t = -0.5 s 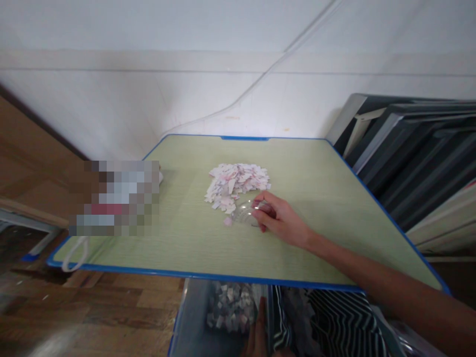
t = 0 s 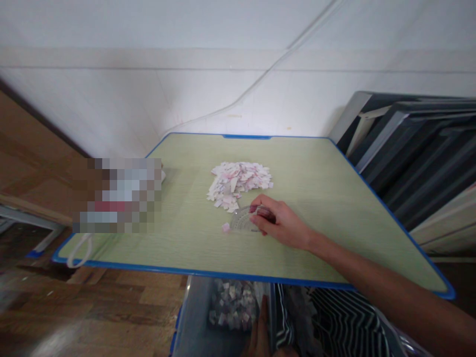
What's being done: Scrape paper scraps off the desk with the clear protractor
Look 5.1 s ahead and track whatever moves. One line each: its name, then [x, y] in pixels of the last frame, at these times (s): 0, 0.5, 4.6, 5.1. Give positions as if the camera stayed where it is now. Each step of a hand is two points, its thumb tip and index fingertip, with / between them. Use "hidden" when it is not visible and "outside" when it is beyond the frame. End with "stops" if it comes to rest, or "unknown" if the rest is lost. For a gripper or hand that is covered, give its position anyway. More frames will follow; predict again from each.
clear plastic protractor: [245, 219] [245, 215] [259, 215] [254, 216]
right hand: [250, 217]/[253, 215] [251, 214]/[252, 212] [257, 212]/[274, 221] [253, 211]/[271, 220]

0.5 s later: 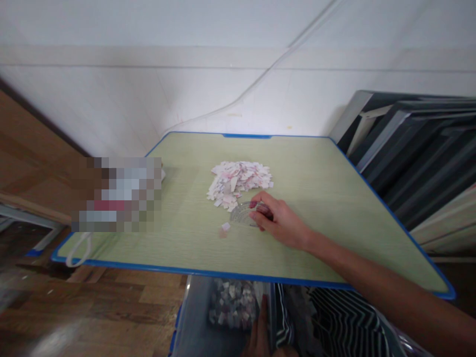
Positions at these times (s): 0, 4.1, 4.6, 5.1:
clear plastic protractor: [245, 214] [259, 214] [254, 216] [259, 217]
right hand: [251, 214]/[252, 211] [257, 211]/[275, 221] stops

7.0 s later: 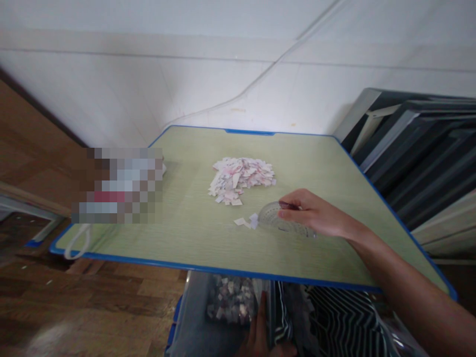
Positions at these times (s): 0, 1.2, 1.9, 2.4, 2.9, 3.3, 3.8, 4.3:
clear plastic protractor: [283, 218] [342, 256] [268, 217] [303, 221] [341, 258] [343, 258] [261, 217] [235, 237]
white paper scrap: [239, 221] [239, 221] [239, 221] [276, 232] hidden hidden hidden hidden
left hand: outside/[264, 296] [277, 353]/[271, 299] [280, 356]/[261, 296] [280, 355]/[274, 308] outside/[287, 330] [280, 354]/[263, 295] stops
right hand: [275, 210]/[297, 218] [330, 259]/[358, 247] [261, 214]/[284, 220] [299, 221]/[319, 222] [336, 257]/[357, 240] [339, 259]/[359, 240] [261, 212]/[276, 218] [240, 238]/[259, 239]

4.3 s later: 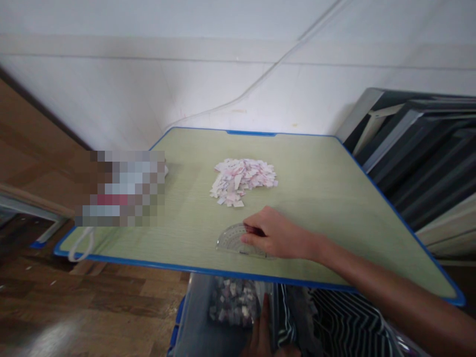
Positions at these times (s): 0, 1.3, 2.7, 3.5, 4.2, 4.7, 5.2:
clear plastic protractor: [238, 239] [269, 209] [282, 210] [297, 220] [323, 257] [325, 290] [283, 195]
small bunch of paper scraps: hidden [241, 214] [263, 224] [299, 247] [325, 281] hidden hidden
left hand: [284, 356]/[267, 299] outside/[270, 297] outside/[271, 298] outside/[272, 299] outside/[292, 348] [286, 355]/[279, 315] outside/[284, 315]
right hand: [244, 240]/[262, 241] [263, 207]/[284, 210] [278, 207]/[299, 212] [298, 223]/[318, 221] [328, 266]/[344, 252] [338, 294]/[347, 280] [281, 196]/[295, 205]

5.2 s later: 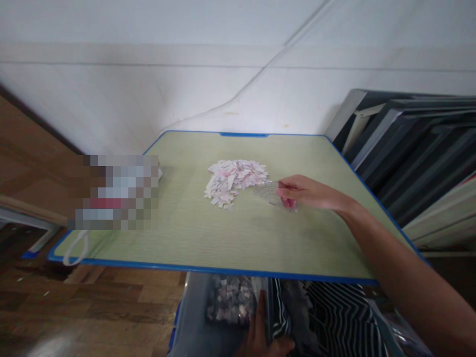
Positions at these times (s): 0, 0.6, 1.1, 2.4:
clear plastic protractor: [274, 193] [257, 197] [246, 215] [315, 231]
left hand: outside/[280, 310] [283, 355]/[272, 303] [282, 353]/[265, 294] outside/[280, 310]
right hand: [272, 194]/[286, 203] [260, 193]/[263, 197] [248, 211]/[253, 215] [301, 228]/[309, 231]

